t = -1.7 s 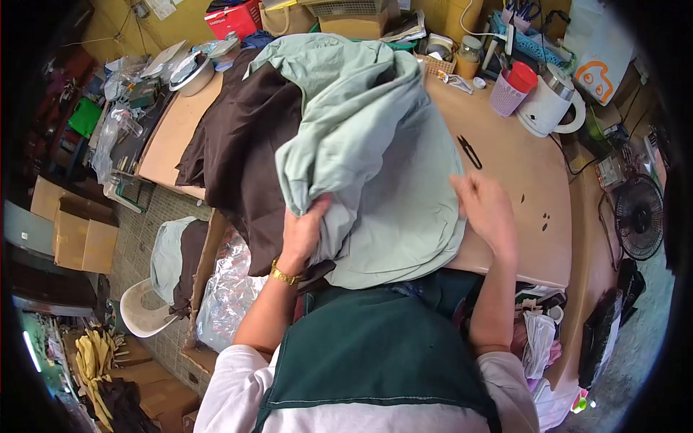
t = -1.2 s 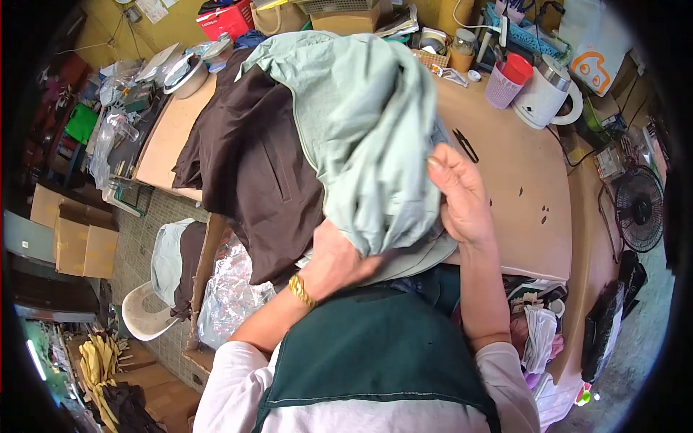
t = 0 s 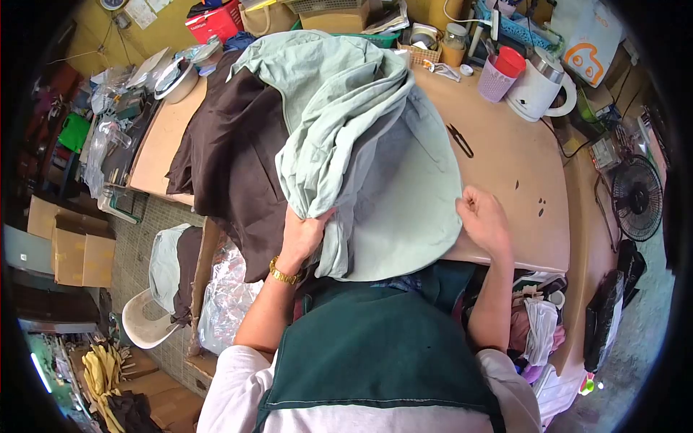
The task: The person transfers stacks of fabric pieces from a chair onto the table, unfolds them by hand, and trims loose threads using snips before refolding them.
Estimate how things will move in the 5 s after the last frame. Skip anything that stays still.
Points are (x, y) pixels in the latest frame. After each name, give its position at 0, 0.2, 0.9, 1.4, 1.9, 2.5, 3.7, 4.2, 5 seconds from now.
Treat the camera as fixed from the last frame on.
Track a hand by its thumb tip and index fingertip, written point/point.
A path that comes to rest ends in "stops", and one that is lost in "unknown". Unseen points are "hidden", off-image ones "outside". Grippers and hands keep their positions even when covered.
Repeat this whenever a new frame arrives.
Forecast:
bunch of mint and brown fabric bags: (325, 135) (327, 135) (335, 136) (347, 143) (339, 134) (340, 136) (100, 151) (242, 34) (311, 62)
bunch of mint and brown fabric bags: hidden hidden hidden hidden hidden hidden (340, 183) (340, 183) (373, 188)
left hand: (333, 206)/(320, 182) (342, 211)/(334, 187) (338, 209)/(330, 181) (365, 231)/(344, 194) (336, 210)/(328, 187) (337, 213)/(331, 189) (51, 148)/(57, 139) (242, 82)/(241, 79) (364, 191)/(352, 121)
right hand: (449, 208)/(467, 217) (443, 208)/(454, 214) (458, 199)/(470, 204) (448, 213)/(461, 212) (439, 212)/(451, 213) (458, 194)/(465, 197) (380, 186)/(384, 155) (380, 185)/(386, 155) (433, 178)/(442, 181)

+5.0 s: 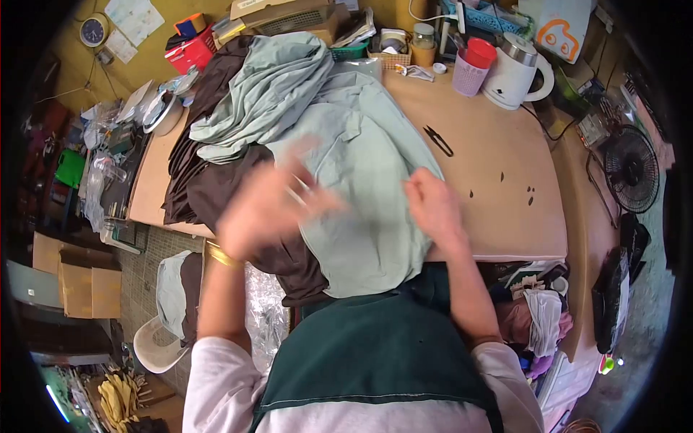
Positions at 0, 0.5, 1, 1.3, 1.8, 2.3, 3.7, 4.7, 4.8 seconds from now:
bunch of mint and brown fabric bags: (352, 200) (335, 199) (326, 192) (329, 193) (325, 192) (322, 193) (302, 195) (102, 137) (124, 110)
mint and brown bag with strap: hidden hidden hidden hidden hidden hidden (380, 152) (370, 211) (369, 211)
left hand: (332, 207)/(315, 141) (296, 201)/(264, 159) (299, 200)/(307, 213) (307, 197)/(310, 220) (313, 208)/(315, 213) (317, 207)/(318, 207) (289, 217)/(293, 203) (144, 50)/(145, 49) (155, 32)/(156, 31)
right hand: (407, 184)/(417, 186) (426, 186)/(427, 194) (430, 203)/(444, 201) (434, 198)/(444, 203) (439, 191)/(447, 190) (419, 195)/(420, 183) (421, 161)/(431, 139) (485, 269)/(478, 240) (483, 268)/(476, 239)

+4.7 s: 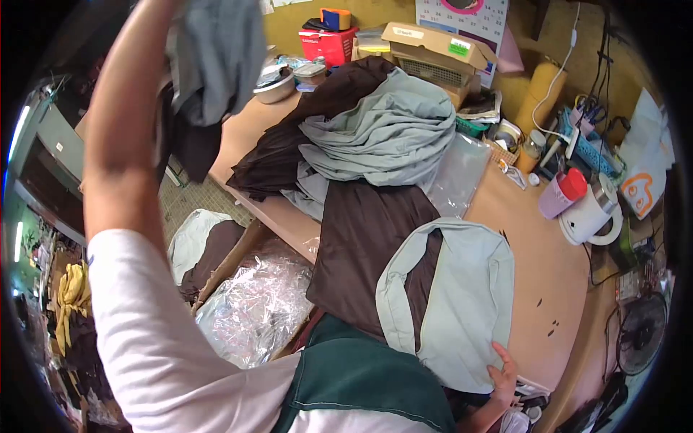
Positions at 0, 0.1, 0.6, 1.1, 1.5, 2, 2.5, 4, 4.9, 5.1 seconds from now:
bunch of mint and brown fabric bags: (363, 132) (363, 132) (363, 132) (363, 132) (363, 132) (363, 132) (363, 132) (354, 174) (334, 158) (333, 158)
bunch of mint and brown fabric bags: (211, 70) (244, 60) (362, 112) (376, 108) (376, 108) (376, 108) (376, 108) hidden hidden hidden
mint and brown bag with strap: (422, 281) (422, 280) (423, 283) (432, 272) (320, 288) (128, 203) (202, 247) stops
left hand: (303, 21)/(304, 20) (322, 11)/(321, 10) (425, 154)/(422, 141) (349, 236)/(332, 223) (270, 268)/(285, 265) (104, 187)/(107, 187) (214, 258)/(221, 259) (318, 217)/(332, 165) (318, 204)/(306, 157) (341, 183)/(334, 132)
right hand: (488, 374)/(495, 348) (487, 372)/(494, 346) (489, 358)/(509, 327) (562, 294)/(588, 200) (525, 262)/(503, 196) (371, 278)/(368, 274) (381, 269)/(380, 267) (400, 221)/(401, 221) (365, 202)/(366, 196) (459, 198)/(479, 190)

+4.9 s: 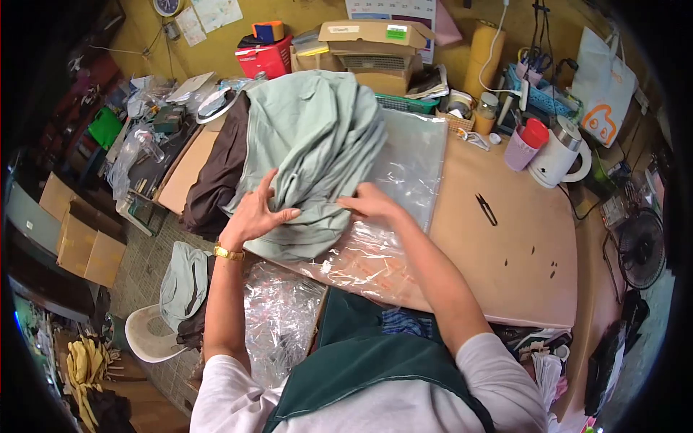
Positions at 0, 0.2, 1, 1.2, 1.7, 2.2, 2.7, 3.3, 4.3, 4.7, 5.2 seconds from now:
small white and orange wrapper: (461, 133) (461, 133) (461, 133) (461, 133) (461, 133) (461, 133) (453, 130) (594, 194) hidden hidden hidden
left hand: (297, 216)/(272, 173) (314, 190)/(295, 142) (291, 351)/(227, 282) (359, 317)/(286, 228) (435, 248)/(442, 211) (414, 252)/(428, 224) (411, 252)/(430, 227) (411, 249)/(430, 228) (409, 249)/(427, 229) (409, 250)/(426, 233) (481, 172)/(489, 157)
right hand: (340, 202)/(339, 197) (428, 174)/(446, 162) (468, 182)/(472, 168) (456, 157)/(457, 140) (466, 145)/(463, 136) (459, 151)/(464, 130) (449, 138)/(449, 126) (590, 202)/(595, 195) (451, 313)/(443, 311) (469, 308)/(466, 303) (484, 326)/(488, 321)

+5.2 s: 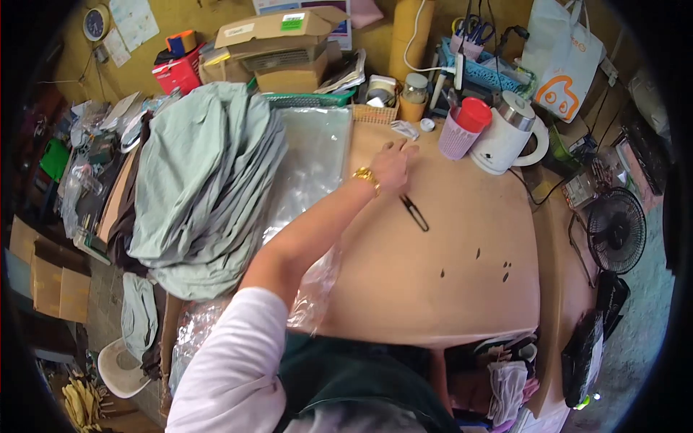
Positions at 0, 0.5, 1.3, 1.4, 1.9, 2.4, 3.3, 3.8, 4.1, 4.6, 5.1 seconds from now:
mint bag with brown lining: hidden hidden (174, 182) (174, 182) (164, 191) (235, 228) (403, 266) (405, 292) (402, 303) (398, 321) (388, 330)
black thread snips: (415, 212) (415, 212) (416, 209) (427, 208) (386, 154) (400, 270) hidden hidden (411, 255) (379, 283) (369, 303)
small white cloth: (405, 129) (417, 130) (364, 169) stops
left hand: (404, 169)/(415, 150) (417, 138)/(420, 133) (340, 174)/(335, 132) (245, 179)/(208, 137) (172, 233)/(163, 225) (349, 331)/(344, 281) (310, 302)/(295, 274) (303, 218)/(282, 203) (332, 236)/(334, 224) (284, 271)/(290, 258) (307, 279)/(318, 282)
right hand: (427, 340)/(432, 333) (433, 345)/(438, 340) (422, 218)/(424, 209) (426, 213)/(427, 208) (374, 159)/(392, 159) (388, 245)/(373, 235) (447, 266)/(440, 244) (416, 246)/(411, 236) (392, 257)/(391, 244) (353, 280)/(369, 284) (351, 299)/(363, 287)

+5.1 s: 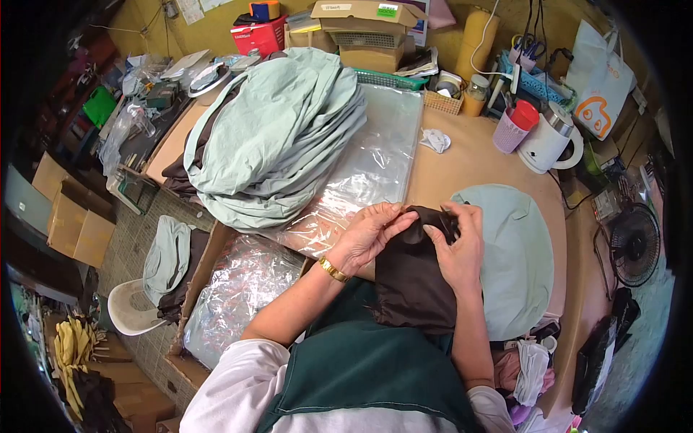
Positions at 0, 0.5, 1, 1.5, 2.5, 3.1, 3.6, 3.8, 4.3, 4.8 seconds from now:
black thread snips: (452, 224) (421, 218) (442, 179) (451, 161) (449, 168) stops
clear plastic bag with red print: (240, 290) (240, 290) (240, 290) (236, 300) (419, 242) (413, 252) (424, 264) (416, 264) (408, 264) (403, 273)
left hand: (395, 205)/(403, 210) (398, 203)/(402, 214) (224, 214)/(237, 219) (290, 294)/(276, 272) (300, 245)/(315, 193) (302, 242)/(305, 245) (314, 260)/(321, 262) (305, 265)/(303, 262) (298, 295)/(299, 293) (294, 309)/(290, 313)
right hand: (436, 221)/(448, 209) (424, 227)/(429, 212) (439, 228)/(449, 213) (452, 167)/(457, 152) (546, 239)/(545, 235) (518, 285)/(523, 280) (537, 286)/(535, 282) (521, 294)/(520, 288) (520, 285)/(520, 274) (515, 286)/(518, 272)

